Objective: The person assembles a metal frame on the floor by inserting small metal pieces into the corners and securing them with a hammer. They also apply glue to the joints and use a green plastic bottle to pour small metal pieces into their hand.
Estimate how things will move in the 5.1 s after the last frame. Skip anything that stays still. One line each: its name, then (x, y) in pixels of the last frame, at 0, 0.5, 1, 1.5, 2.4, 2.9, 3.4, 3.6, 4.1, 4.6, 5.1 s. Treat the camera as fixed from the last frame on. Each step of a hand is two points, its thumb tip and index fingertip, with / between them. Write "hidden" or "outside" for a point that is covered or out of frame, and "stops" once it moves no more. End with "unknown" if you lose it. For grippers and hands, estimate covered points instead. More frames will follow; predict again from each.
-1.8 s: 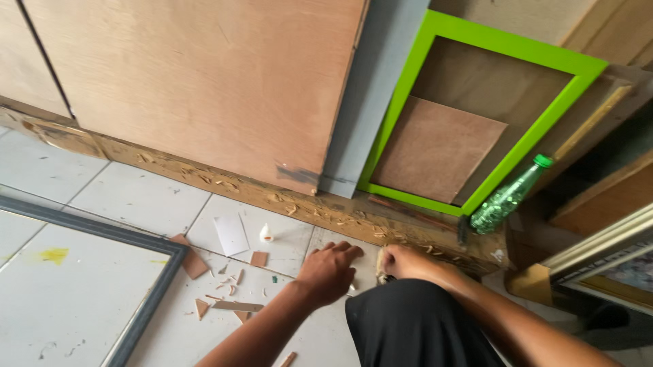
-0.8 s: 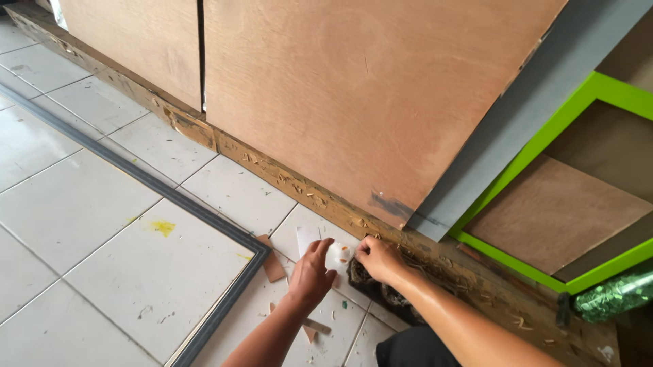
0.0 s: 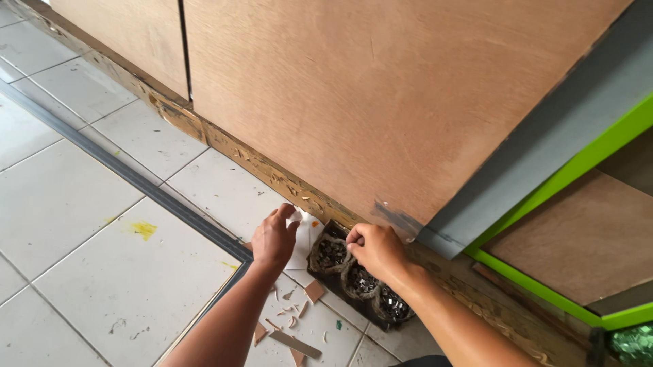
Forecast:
dark tray with three cups of metal pieces: (360, 279) (367, 285) (358, 295) (366, 293) (359, 286) (366, 281) (362, 290) (367, 294) (369, 286) (395, 322) (395, 322)
small white glue bottle: (298, 217) (286, 206) stops
green plastic bottle: (633, 345) (633, 345) (633, 345) (633, 345) (633, 345) (633, 345) (633, 345) (633, 345) (633, 345) (633, 345) outside
left hand: (297, 225)/(295, 213) (349, 283)/(351, 274) (304, 285)/(300, 258) (325, 305)/(321, 265) (323, 317)/(322, 275) (328, 318)/(322, 280) (332, 322)/(323, 280) (331, 325)/(323, 283) (364, 349)/(386, 304) (421, 328)/(437, 286) outside
right hand: (353, 246)/(350, 243) (387, 286)/(389, 287) (345, 244)/(327, 249) (365, 260)/(360, 255) (348, 260)/(348, 257) (335, 262)/(324, 248) (366, 256)/(366, 260) (393, 271)/(391, 273) (406, 292)/(395, 284) (505, 257)/(505, 255) outside

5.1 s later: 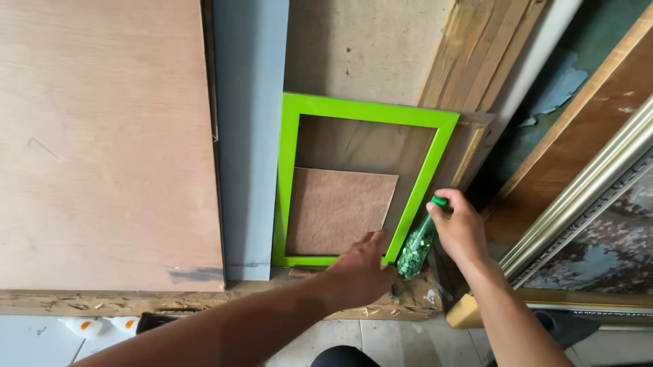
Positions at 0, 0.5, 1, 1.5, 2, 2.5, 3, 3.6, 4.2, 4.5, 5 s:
green plastic bottle: (419, 243) (287, 305) outside outside outside outside outside outside outside outside outside
green bottle cap: (440, 201) (321, 230) (201, 342) outside outside outside outside outside stops
left hand: (391, 271)/(389, 232) (338, 309)/(300, 243) outside outside outside outside outside outside outside outside outside
right hand: (431, 206)/(436, 196) (308, 234)/(312, 230) outside outside outside outside outside (123, 332)/outside (131, 331)/(95, 345) (126, 331)/(88, 344) (119, 339)/(80, 357)

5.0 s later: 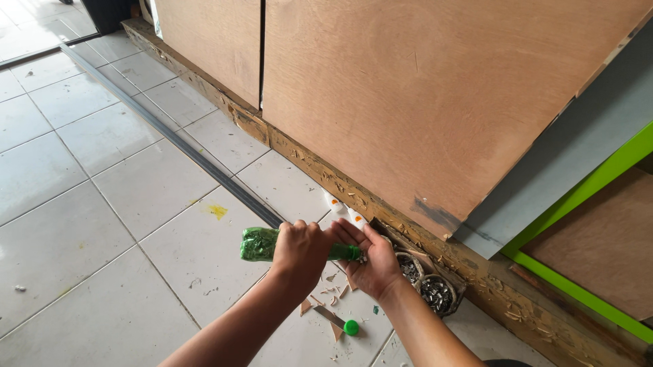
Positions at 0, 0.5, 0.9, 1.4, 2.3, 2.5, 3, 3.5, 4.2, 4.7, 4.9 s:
green plastic bottle: (294, 246) (295, 249) (294, 248) (293, 241) (290, 268) (285, 269) (291, 262) (268, 270) (280, 259) (276, 253) (297, 203)
handful of small metal pieces: (362, 257) (365, 254) (362, 256) (351, 253) (350, 249) (347, 246) (351, 247) (347, 246) (347, 243) (348, 248) (346, 236)
left hand: (304, 258)/(322, 240) (303, 262)/(319, 248) (305, 260)/(320, 244) (305, 256)/(315, 245) (309, 261)/(312, 257) (300, 274)/(308, 271) (311, 256)/(311, 258) (307, 263)/(293, 251) (304, 260)/(305, 258) (296, 248)/(299, 247) (315, 216)/(303, 200)
right hand: (365, 224)/(341, 220) (365, 225)/(345, 220) (362, 227)/(342, 223) (352, 230)/(341, 231) (347, 227)/(348, 229) (347, 226)/(346, 229) (350, 224)/(348, 225) (347, 222)/(344, 225) (345, 221)/(342, 225) (351, 228)/(350, 231) (344, 212)/(342, 220)

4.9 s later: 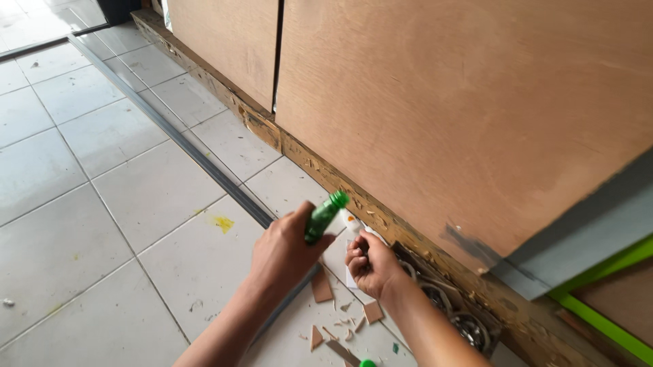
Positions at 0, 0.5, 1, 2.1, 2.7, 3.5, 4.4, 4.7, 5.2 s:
green plastic bottle: (311, 228) (284, 172) (289, 182) stops
handful of small metal pieces: (362, 260) (339, 240) (318, 223) stops
left hand: (331, 244)/(318, 224) (301, 168)/(283, 166) (297, 204)/(271, 176) (289, 299)/(292, 283) (296, 297)/(298, 282) (293, 300)/(298, 281) (293, 305)/(299, 280) (307, 306)/(305, 280) (544, 361)/(545, 323)
right hand: (360, 232)/(358, 242) (303, 221)/(306, 216) (318, 201)/(316, 195) (331, 273)/(328, 275) (316, 286)/(324, 280) (318, 267)/(310, 265) (302, 277)/(324, 256) (328, 275)/(342, 273) (556, 321)/(552, 308)

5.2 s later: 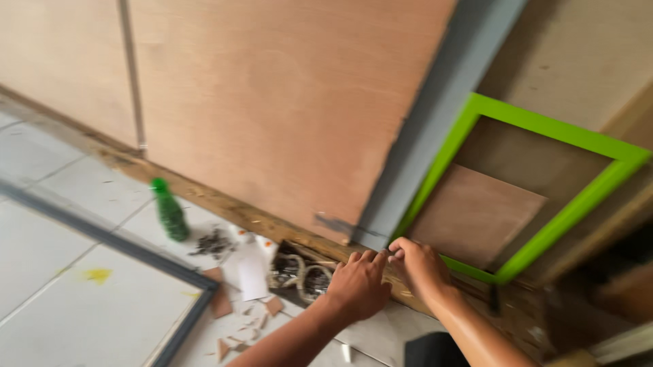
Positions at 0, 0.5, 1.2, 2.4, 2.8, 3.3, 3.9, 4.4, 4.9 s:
small hammer with wooden handle: (469, 286) (444, 268) (230, 310) (221, 290) (224, 290) (225, 293) (227, 294) (223, 287) (227, 288)
left hand: (386, 286)/(384, 262) (383, 287)/(381, 259) (233, 305)/(235, 298) (214, 327)/(202, 298) (215, 324)/(203, 292) (214, 325)/(201, 299) stops
right hand: (394, 260)/(392, 252) (421, 272)/(409, 255) (240, 278)/(244, 262) (247, 314)/(230, 282) (248, 314)/(233, 285) (247, 315)/(231, 284) (249, 314)/(236, 284) (241, 309)/(233, 279) (244, 314)/(233, 282)

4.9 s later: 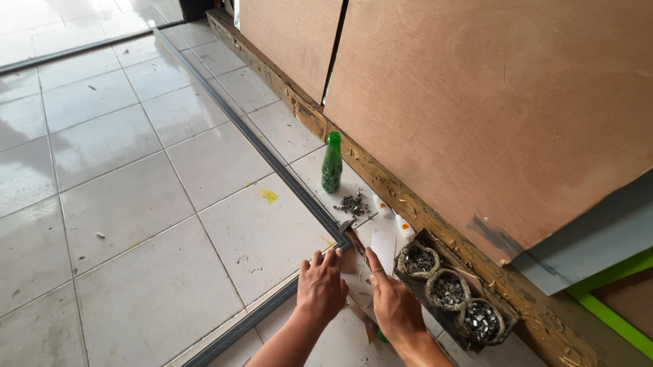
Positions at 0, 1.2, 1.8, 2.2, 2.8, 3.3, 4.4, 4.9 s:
small hammer with wooden handle: (363, 252) (359, 325) (359, 325) (359, 325) (359, 325) (359, 325) (380, 249) (362, 256)
left hand: (343, 280)/(339, 250) (352, 249)/(356, 227) (341, 261)/(347, 235) (336, 263)/(334, 250) (339, 260)/(338, 250) (339, 260)/(338, 250) (351, 273)/(337, 252) (354, 275)/(338, 251)
right hand: (372, 282)/(371, 249) (366, 264)/(364, 268) (351, 221)/(357, 224) (355, 236)/(353, 236) (346, 248)/(361, 229) (343, 248)/(360, 232) (376, 264)/(383, 249) (370, 275)/(364, 243)

